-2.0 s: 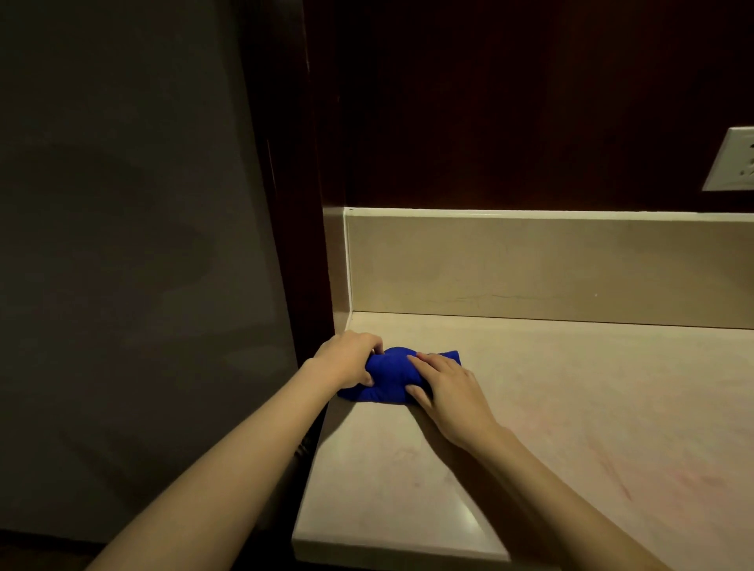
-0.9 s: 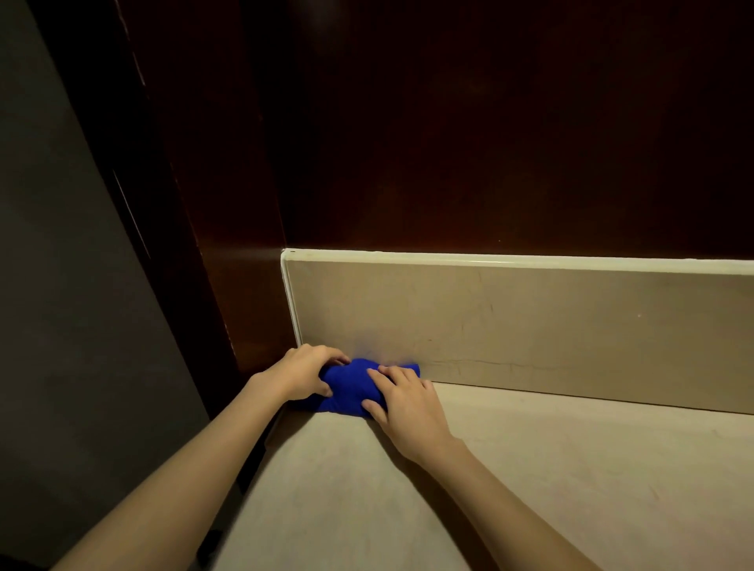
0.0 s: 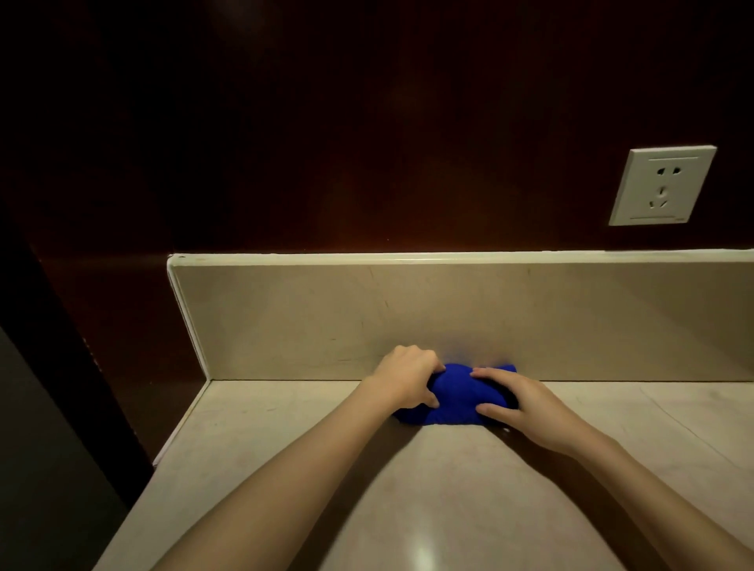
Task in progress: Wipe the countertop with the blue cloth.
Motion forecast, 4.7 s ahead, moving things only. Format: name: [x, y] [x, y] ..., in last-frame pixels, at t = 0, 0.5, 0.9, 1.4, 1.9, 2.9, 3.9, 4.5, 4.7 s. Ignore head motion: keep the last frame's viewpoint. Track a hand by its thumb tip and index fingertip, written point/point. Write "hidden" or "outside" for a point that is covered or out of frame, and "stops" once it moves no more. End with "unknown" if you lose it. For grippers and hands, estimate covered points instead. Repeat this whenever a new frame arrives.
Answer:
blue cloth: [458, 394] [471, 396] [382, 405] [243, 427] [238, 429] [484, 431] [277, 464] [199, 482] [206, 485]
left hand: [439, 399]/[444, 363] [451, 401]/[452, 371] [355, 410]/[364, 384] [207, 427]/[231, 397] [210, 440]/[231, 412] [466, 444]/[459, 407] [242, 480]/[258, 434] [165, 499]/[188, 448] [174, 504]/[198, 453]
right hand: [475, 403]/[467, 368] [487, 403]/[481, 366] [391, 409]/[392, 369] [248, 433]/[256, 389] [252, 435]/[258, 391] [514, 449]/[502, 402] [294, 474]/[295, 424] [218, 492]/[225, 438] [228, 497]/[234, 442]

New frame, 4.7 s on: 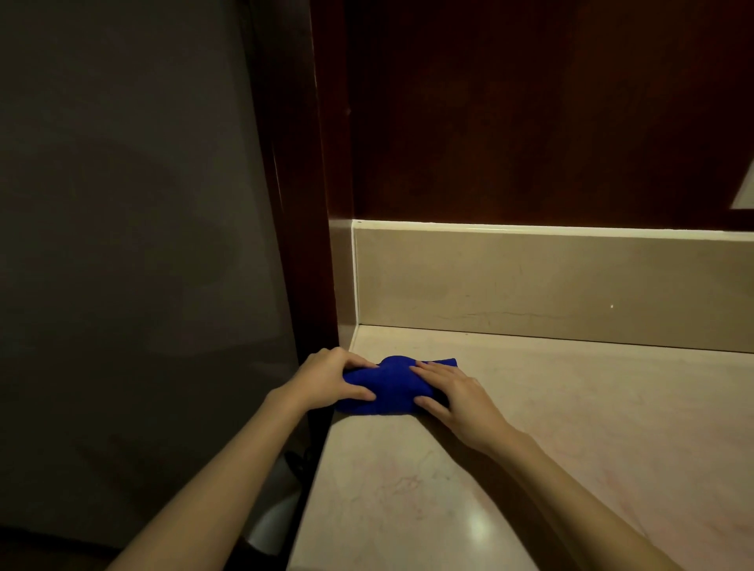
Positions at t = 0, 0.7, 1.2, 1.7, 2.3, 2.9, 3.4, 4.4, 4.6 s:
blue cloth: [395, 385] [554, 400] [665, 415] [653, 416] [457, 401] [360, 408] [380, 418] [605, 454] [667, 463]
left hand: [376, 394]/[381, 365] [539, 408]/[531, 378] [652, 421]/[634, 387] [636, 422]/[623, 390] [438, 409]/[440, 380] [339, 420]/[349, 387] [360, 432]/[369, 395] [595, 466]/[584, 424] [657, 474]/[642, 432]
right hand: [415, 392]/[411, 358] [581, 412]/[566, 374] [700, 430]/[678, 388] [686, 431]/[666, 389] [480, 412]/[471, 373] [381, 416]/[375, 376] [402, 432]/[394, 387] [645, 476]/[620, 421] [711, 488]/[681, 432]

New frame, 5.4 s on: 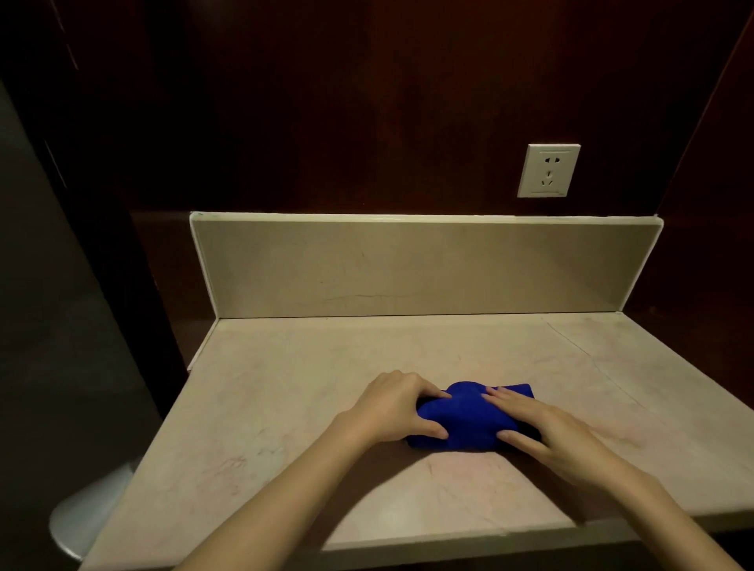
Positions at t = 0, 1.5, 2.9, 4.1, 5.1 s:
blue cloth: [469, 417] [204, 478] [520, 483] [132, 541] [510, 504]
left hand: [445, 429]/[448, 393] [169, 504]/[191, 449] [488, 497]/[488, 447] outside/[118, 510] [483, 531]/[477, 471]
right hand: [491, 432]/[477, 388] [236, 502]/[229, 451] [575, 520]/[538, 458] [173, 562]/[169, 505] [552, 536]/[531, 489]

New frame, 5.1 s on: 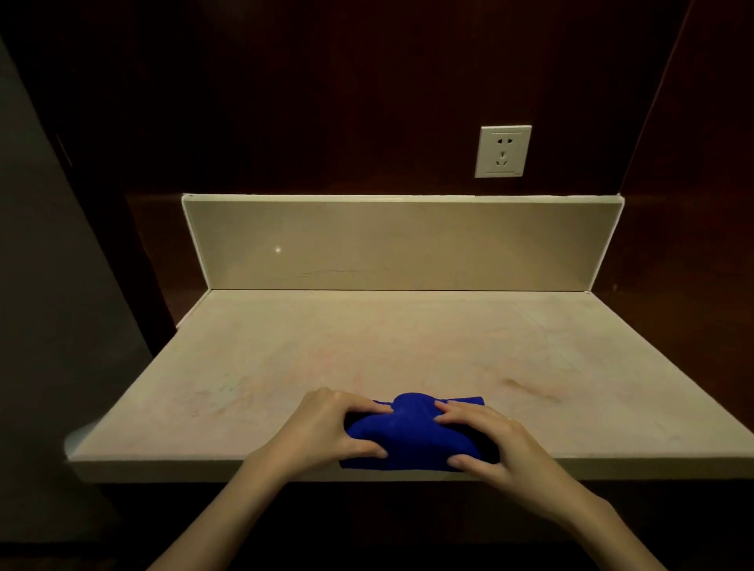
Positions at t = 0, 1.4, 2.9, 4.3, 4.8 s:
blue cloth: [415, 432] [421, 309] [529, 294] [466, 303] [408, 316]
left hand: [388, 451]/[394, 408] [404, 314]/[406, 300] [520, 298]/[513, 283] [451, 310]/[452, 295] [394, 324]/[394, 304]
right hand: [445, 458]/[431, 419] [441, 316]/[435, 300] [553, 300]/[543, 284] [474, 300]/[472, 279] [416, 315]/[418, 288]

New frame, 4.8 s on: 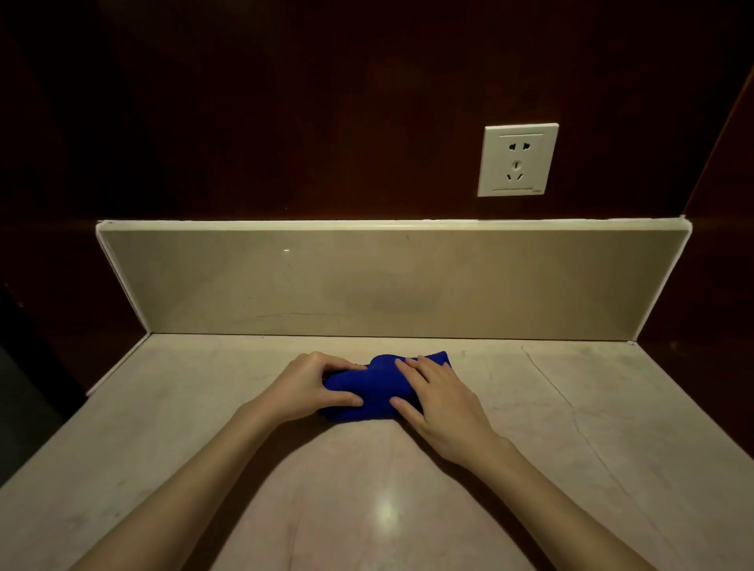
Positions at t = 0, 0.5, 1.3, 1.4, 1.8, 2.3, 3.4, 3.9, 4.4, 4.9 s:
blue cloth: [381, 387] [452, 392] [639, 407] [639, 407] [609, 413] [442, 421] [535, 461] [702, 480] [661, 491] [433, 520]
left hand: [362, 400]/[366, 367] [444, 403]/[443, 373] [632, 414]/[618, 381] [632, 417]/[616, 382] [599, 423]/[588, 386] [418, 434]/[422, 397] [516, 478]/[505, 435] [684, 487]/[665, 447] [640, 506]/[626, 453] [391, 535]/[408, 478]
right hand: [390, 390]/[396, 348] [474, 386]/[473, 358] [660, 395]/[651, 369] [659, 396]/[650, 369] [633, 403]/[626, 372] [453, 411]/[459, 374] [570, 466]/[550, 416] [744, 485]/[722, 433] [694, 505]/[676, 439] [464, 543]/[446, 464]

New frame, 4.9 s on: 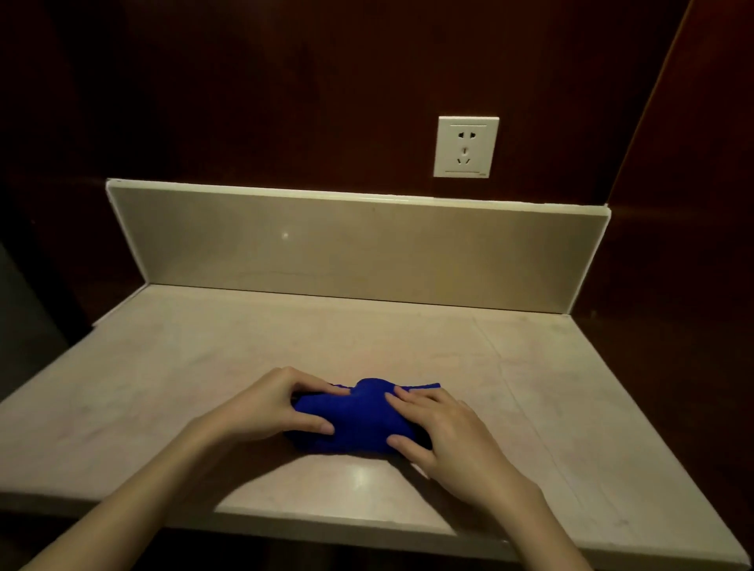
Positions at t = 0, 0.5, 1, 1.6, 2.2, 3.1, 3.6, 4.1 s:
blue cloth: [362, 417] [326, 431] [500, 467] [650, 506] [539, 511] [233, 499] [339, 504] [555, 498]
left hand: [329, 427]/[349, 390] [296, 445]/[314, 404] [485, 484]/[489, 436] [618, 512]/[614, 462] [504, 521]/[510, 467] [203, 519]/[230, 457] [323, 529]/[337, 463] [533, 514]/[530, 459]
right hand: [380, 427]/[376, 376] [347, 441]/[342, 389] [536, 484]/[523, 424] [677, 529]/[664, 463] [562, 536]/[556, 470] [249, 515]/[256, 441] [374, 522]/[364, 450] [586, 519]/[570, 452]

